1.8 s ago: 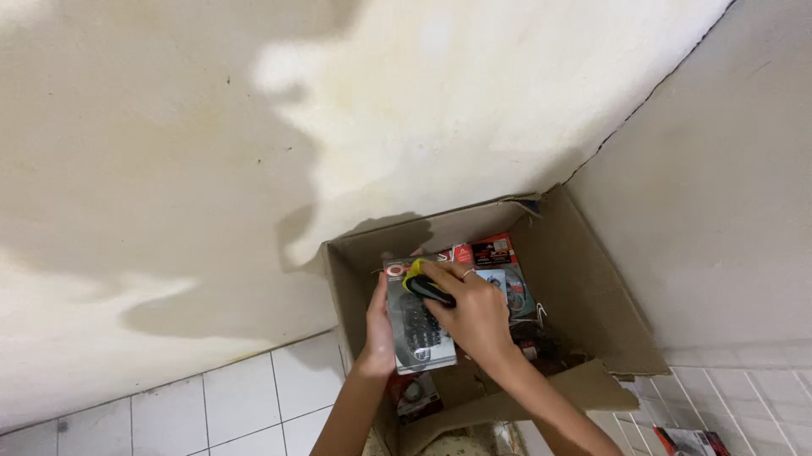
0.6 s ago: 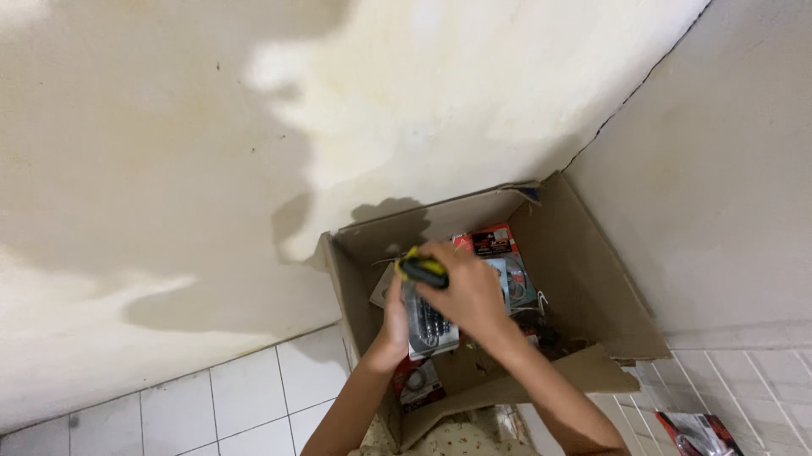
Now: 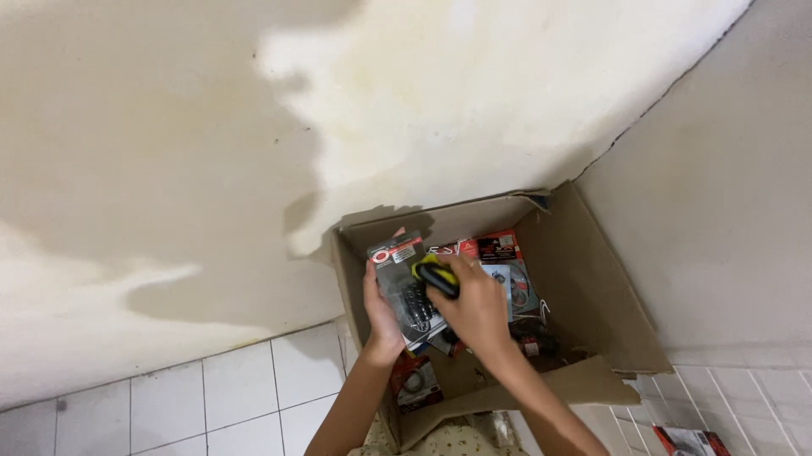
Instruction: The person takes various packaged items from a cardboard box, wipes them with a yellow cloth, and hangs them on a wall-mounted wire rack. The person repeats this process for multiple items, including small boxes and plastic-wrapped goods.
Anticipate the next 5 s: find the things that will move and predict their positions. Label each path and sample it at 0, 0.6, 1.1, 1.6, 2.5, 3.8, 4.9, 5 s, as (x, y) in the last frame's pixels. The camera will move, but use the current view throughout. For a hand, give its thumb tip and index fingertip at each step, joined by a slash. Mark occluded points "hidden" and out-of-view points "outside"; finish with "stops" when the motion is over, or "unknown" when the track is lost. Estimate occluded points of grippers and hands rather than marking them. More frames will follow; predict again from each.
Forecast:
yellow cloth with black trim: (436, 275) (419, 320) (431, 293) (444, 268) (417, 279) (451, 323) (438, 284) (423, 297)
grey blister pack with white back: (410, 291) (410, 278) (390, 281) (423, 291) (427, 269) (405, 274) (410, 286) (417, 279)
left hand: (367, 249)/(395, 235) (373, 267)/(412, 235) (344, 265)/(377, 227) (395, 262)/(425, 258) (396, 288)/(422, 280) (400, 274)/(381, 232) (380, 249)/(391, 244) (381, 257)/(421, 249)
right hand: (432, 293)/(439, 258) (415, 331)/(422, 300) (424, 302)/(436, 276) (438, 266)/(446, 243) (406, 297)/(408, 273) (436, 320)/(450, 303) (432, 283)/(433, 259) (419, 296)/(417, 273)

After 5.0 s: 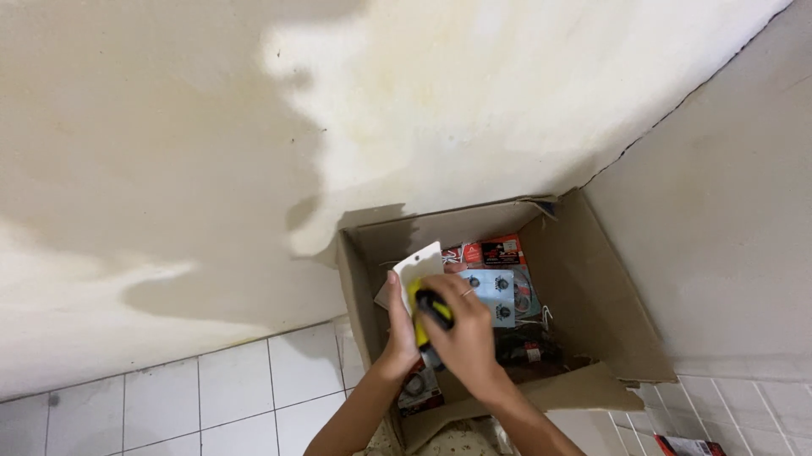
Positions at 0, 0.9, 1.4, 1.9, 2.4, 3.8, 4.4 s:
yellow cloth with black trim: (429, 308) (444, 295) (432, 300) (428, 311) (415, 337) (415, 397) (415, 397)
grey blister pack with white back: (422, 289) (428, 313) (424, 305) (434, 319) (419, 316) outside outside
left hand: (387, 267)/(427, 258) (411, 282)/(437, 266) (397, 284)/(433, 273) (403, 298)/(436, 296) (374, 307)/(412, 267) outside outside
right hand: (424, 306)/(423, 283) (436, 295)/(443, 269) (422, 297)/(426, 273) (422, 303)/(427, 286) (428, 354)/(441, 317) outside outside

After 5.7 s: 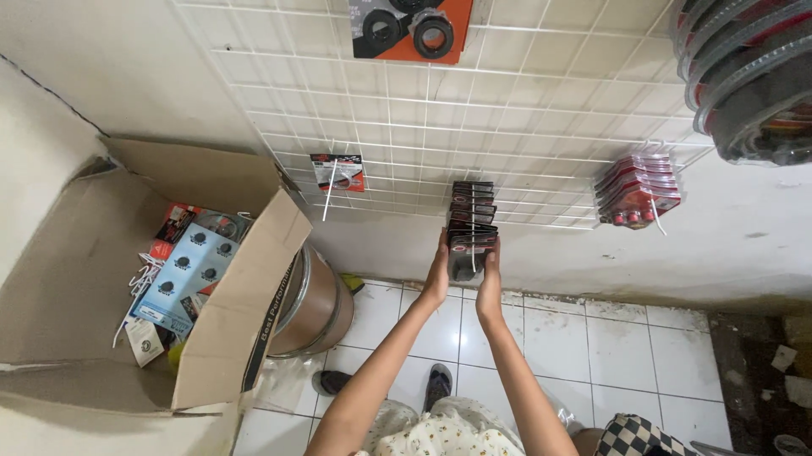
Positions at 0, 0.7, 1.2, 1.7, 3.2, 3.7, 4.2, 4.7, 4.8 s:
yellow cloth with black trim: (176, 355) (176, 355) (176, 355) (176, 355) (176, 355) (94, 351) (27, 317) (22, 256) (54, 259)
grey blister pack with white back: (467, 257) (461, 247) (447, 270) (447, 270) hidden hidden hidden hidden hidden
left hand: (445, 239)/(445, 224) (436, 223)/(441, 208) (426, 260)/(432, 253) (285, 411)/(300, 401) (44, 404)/(55, 398) (37, 405)/(50, 399) (31, 408)/(43, 402) (40, 409)/(49, 401) (41, 409)/(51, 401)
right hand: (493, 250)/(500, 232) (495, 216)/(492, 197) (480, 265)/(477, 255) (329, 379)/(329, 387) (128, 320)/(125, 331) (162, 335)/(144, 348) (98, 317)/(92, 306) (74, 289)/(95, 282) (102, 293)/(117, 292)

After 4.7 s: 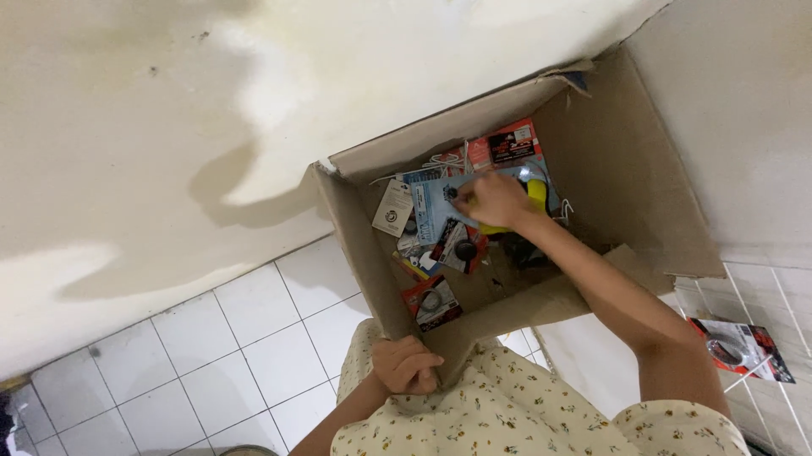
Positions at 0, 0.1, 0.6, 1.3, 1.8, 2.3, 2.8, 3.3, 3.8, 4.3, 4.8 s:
yellow cloth with black trim: (520, 209) (518, 218) (520, 229) (538, 199) (532, 259) (535, 233) (529, 231) (521, 215) (518, 186) (491, 169) (476, 145)
light blue blister card of round parts: (463, 203) (463, 203) (463, 203) (468, 216) (472, 300) (469, 312) stops
clear plastic parts bag with black and red header: hidden hidden hidden hidden (470, 241) (471, 235) (472, 230) (474, 223) (462, 193) (456, 197) (447, 182)
bunch of white wire hooks: (444, 163) (444, 163) (444, 163) (458, 162) (455, 180) (458, 185) (458, 191) (451, 193) (424, 229) stops
left hand: (427, 360)/(437, 360) (428, 359)/(437, 360) (479, 211)/(492, 203) (458, 178)/(453, 167) (457, 175)/(450, 164) (462, 176)/(457, 159) (461, 181)/(455, 164) (485, 181)/(469, 180) (463, 180)/(472, 156) (460, 166)/(456, 142) (453, 117)/(461, 123)
right hand: (454, 206)/(463, 205) (459, 221)/(460, 222) (472, 234)/(479, 224) (486, 209)/(479, 188) (491, 291)/(493, 279) (488, 243)/(485, 229) (482, 243)/(481, 233) (488, 211)/(485, 206) (505, 141)/(502, 131) (486, 151)/(500, 134) (464, 156)/(467, 130)

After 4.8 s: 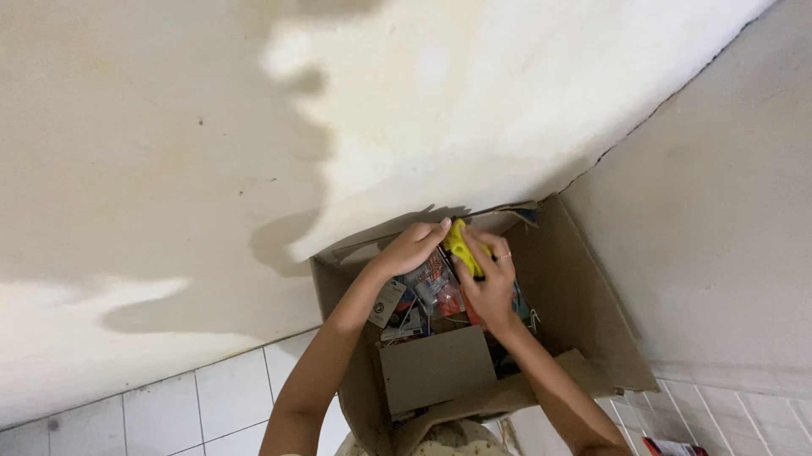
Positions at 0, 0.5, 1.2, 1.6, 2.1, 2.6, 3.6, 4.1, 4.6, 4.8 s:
yellow cloth with black trim: (466, 251) (473, 259) (461, 281) (459, 286) (470, 274) (481, 267) (457, 275) (480, 253) (459, 273) (471, 256)
clear plastic parts bag with black and red header: (438, 279) (439, 277) (442, 254) (447, 251) (444, 254) (441, 260) (434, 279) (440, 279) (428, 254) (435, 283)
left hand: (447, 226)/(454, 232) (439, 228)/(447, 263) (434, 209)/(443, 239) (440, 210)/(442, 245) (443, 211)/(442, 248) (438, 212)/(434, 251) (452, 229)/(444, 269) (450, 232)/(448, 267) (426, 209)/(436, 241) (456, 233)/(442, 265)
right hand: (454, 258)/(458, 237) (464, 254)/(469, 239) (453, 279)/(451, 264) (455, 285)/(451, 273) (466, 269)/(468, 255) (471, 265)/(474, 253) (452, 265)/(457, 255) (469, 251)/(477, 243) (451, 267)/(455, 253) (461, 254)/(468, 241)

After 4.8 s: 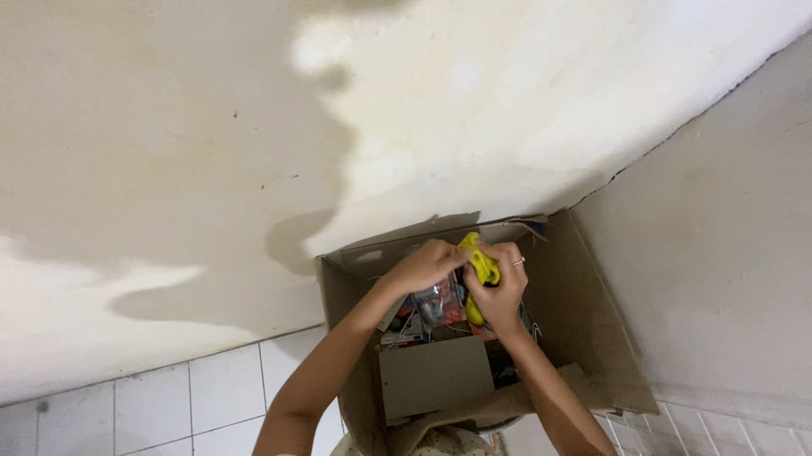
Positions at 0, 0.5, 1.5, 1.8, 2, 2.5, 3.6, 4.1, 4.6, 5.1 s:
yellow cloth with black trim: (478, 266) (480, 268) (466, 284) (466, 281) (468, 280) (487, 288) (463, 300) (472, 296) (420, 298) (412, 331)
clear plastic parts bag with black and red header: (441, 291) (441, 290) (435, 281) (435, 265) (436, 265) (436, 267) (393, 304) (387, 297) (395, 309) (390, 315)
left hand: (465, 243)/(449, 273) (461, 237)/(450, 271) (450, 232)/(453, 269) (439, 214)/(436, 254) (443, 217)/(442, 251) (441, 228)/(449, 228) (376, 307)/(388, 306) (369, 302)/(376, 292) (381, 304)/(394, 302) (369, 307)/(393, 319)
right hand: (468, 263)/(477, 251) (471, 266)/(479, 251) (458, 280)/(460, 266) (458, 280)/(460, 264) (459, 277)/(462, 260) (488, 263)/(478, 230) (459, 269)/(449, 249) (474, 254)/(461, 245) (423, 308)/(408, 290) (418, 334)/(400, 322)

